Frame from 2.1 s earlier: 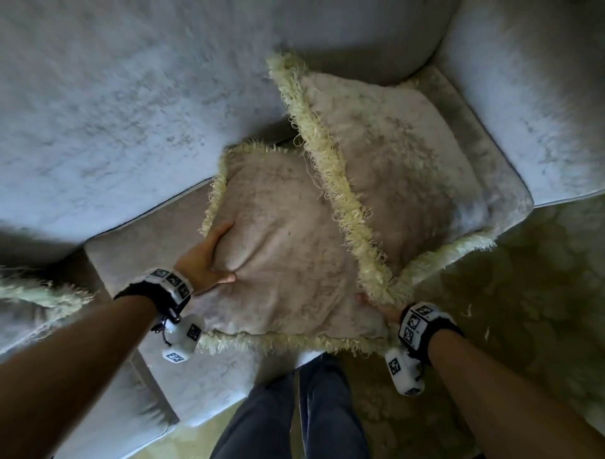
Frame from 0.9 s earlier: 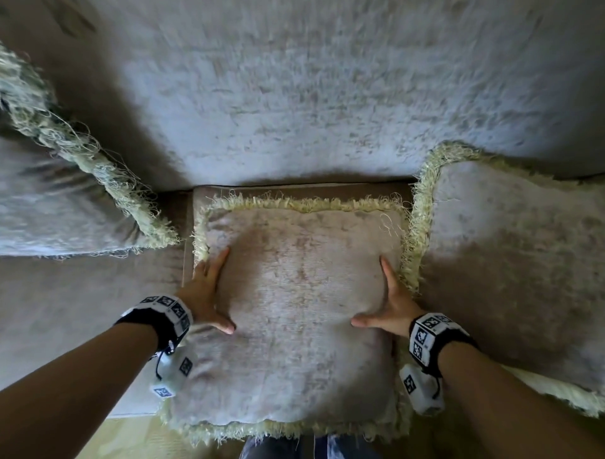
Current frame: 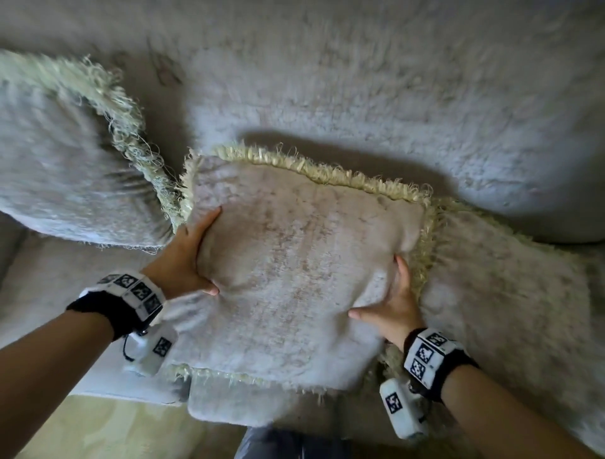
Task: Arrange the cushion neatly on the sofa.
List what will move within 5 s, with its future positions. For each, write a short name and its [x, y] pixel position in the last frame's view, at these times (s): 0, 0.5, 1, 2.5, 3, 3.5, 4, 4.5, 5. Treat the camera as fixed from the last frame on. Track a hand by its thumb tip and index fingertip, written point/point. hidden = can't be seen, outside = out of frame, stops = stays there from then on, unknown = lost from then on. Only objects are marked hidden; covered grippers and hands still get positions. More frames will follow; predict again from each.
beige fringed cushion: [298, 270] [290, 250] [293, 247] [327, 202] [333, 194] [332, 188] [333, 188] [319, 190] [319, 190]
left hand: [224, 299]/[217, 205] [236, 256]/[237, 187] [245, 252]/[226, 182] [274, 226]/[233, 158] [268, 221]/[236, 162] [273, 215]/[233, 158] [280, 214]/[237, 158] [281, 224]/[261, 180] [479, 307]/[466, 270]
right hand: [352, 315]/[396, 256] [392, 299]/[405, 285] [348, 270]/[382, 251] [371, 227]/[419, 187] [386, 231]/[431, 190] [382, 220]/[424, 191] [380, 224]/[429, 188] [422, 236]/[460, 207] outside

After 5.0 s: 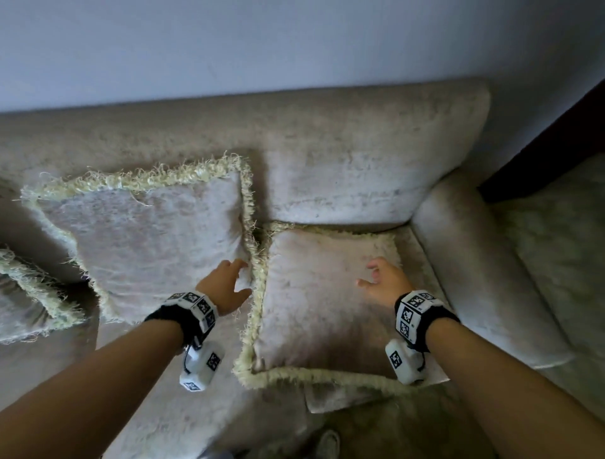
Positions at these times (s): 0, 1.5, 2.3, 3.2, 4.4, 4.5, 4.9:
beige fringed cushion: [326, 303] [334, 297] [384, 192] [366, 204] [368, 207] [372, 206] [367, 211]
left hand: [251, 290]/[246, 268] [307, 306]/[283, 257] [350, 232]/[315, 194] [342, 237]/[304, 200] [325, 248]/[305, 214] [322, 242]/[309, 213] [338, 217]/[329, 202]
right hand: [355, 282]/[366, 271] [367, 297]/[386, 276] [425, 209]/[448, 179] [406, 223]/[430, 192] [419, 218]/[437, 192] [424, 213]/[439, 189] [436, 191]/[436, 177]

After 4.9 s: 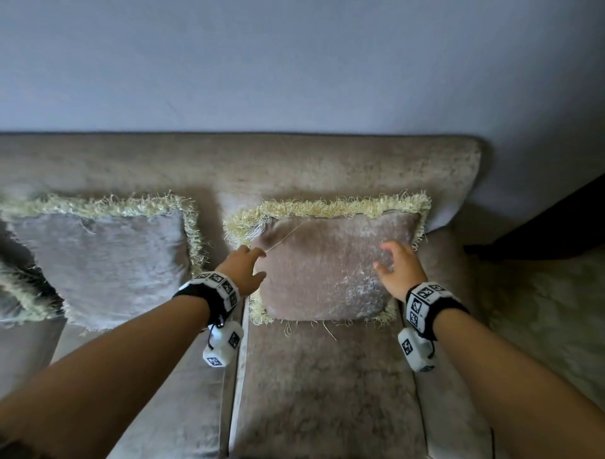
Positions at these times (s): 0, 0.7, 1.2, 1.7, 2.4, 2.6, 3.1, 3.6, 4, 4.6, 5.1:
beige fringed cushion: [326, 262] [326, 262] [317, 257] [315, 260] [330, 239] [328, 244] [330, 245] [328, 244] [332, 245] [336, 241] [335, 250]
left hand: [265, 273]/[264, 255] [261, 305]/[255, 284] [292, 309]/[260, 290] [282, 308]/[275, 294] [266, 276]/[268, 245] [265, 275]/[268, 246] [283, 289]/[270, 245] [268, 272]/[271, 244] [267, 263]/[275, 235] [267, 262]/[279, 236] [266, 271]/[276, 240]
right hand: [375, 264]/[380, 247] [374, 253]/[376, 229] [371, 259]/[368, 219] [375, 256]/[376, 225] [398, 265]/[410, 237] [392, 270]/[407, 241] [377, 269]/[388, 230] [391, 259]/[391, 232] [393, 260]/[394, 234] [405, 253]/[401, 229] [406, 264]/[402, 237]

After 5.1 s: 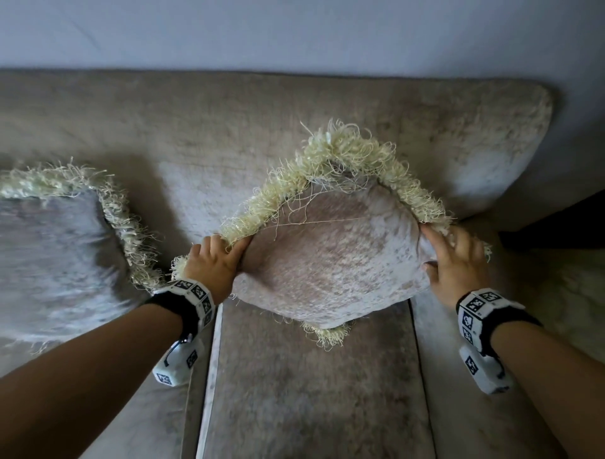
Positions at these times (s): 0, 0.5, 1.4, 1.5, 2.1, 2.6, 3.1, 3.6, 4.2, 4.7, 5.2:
beige fringed cushion: [52, 260] [52, 260] [52, 260] [52, 260] [52, 260] [45, 264] [69, 262] [45, 251] [28, 225] [15, 226] [12, 224]
left hand: [234, 274]/[246, 233] [166, 258]/[178, 239] outside outside outside outside [31, 324]/[21, 293] outside outside outside outside
right hand: [431, 270]/[427, 232] [458, 276]/[451, 266] outside outside outside [38, 241]/[12, 196] [74, 243]/[58, 205] [91, 255]/[58, 205] [123, 276]/[101, 233] [92, 278]/[99, 232] [83, 273]/[73, 228]

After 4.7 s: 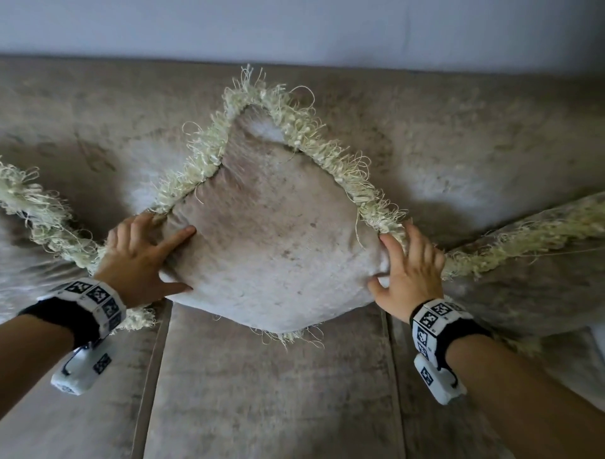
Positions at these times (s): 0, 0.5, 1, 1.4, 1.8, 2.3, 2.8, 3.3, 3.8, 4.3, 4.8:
beige fringed cushion: [272, 227] [270, 224] [267, 238] [273, 234] [277, 237] [274, 255] stops
beige fringed cushion: [28, 256] [28, 256] [28, 256] [28, 256] [28, 256] [28, 256] [28, 256] [28, 256] [28, 256] [28, 256] [12, 251]
left hand: [192, 291]/[188, 233] [195, 296]/[197, 229] [175, 304]/[188, 233] [193, 289]/[209, 220] [167, 278]/[198, 216] [34, 319]/[51, 256] outside outside outside outside outside
right hand: [372, 284]/[384, 236] [356, 278]/[363, 232] [371, 289]/[376, 240] [373, 278]/[369, 231] [379, 289]/[379, 239] [367, 288]/[355, 252] [15, 351]/[56, 266] outside outside outside outside/[21, 209]

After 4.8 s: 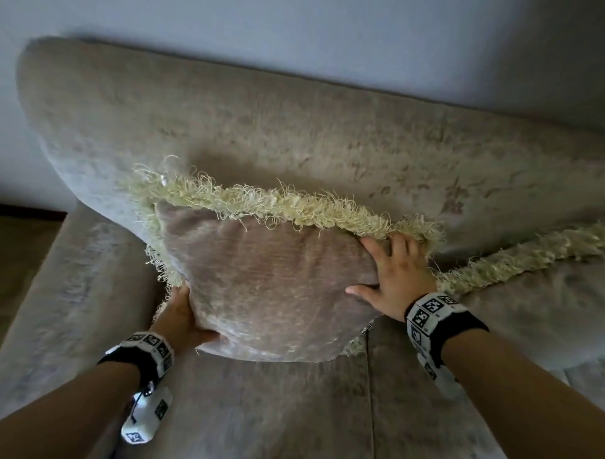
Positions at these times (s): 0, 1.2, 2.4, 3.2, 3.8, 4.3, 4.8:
beige fringed cushion: [274, 274] [278, 258] [282, 244] [289, 245] [285, 253] [282, 253] [279, 250]
left hand: [223, 335]/[195, 285] [185, 299]/[199, 233] [167, 286]/[191, 230] [186, 291]/[199, 225] [177, 286]/[207, 236] [180, 281]/[205, 228] [182, 289]/[199, 220]
right hand: [347, 290]/[364, 243] [377, 317]/[398, 277] [365, 295]/[385, 251] [409, 269]/[403, 231] [381, 278]/[384, 264] [391, 262]/[391, 245] [383, 272]/[393, 250]

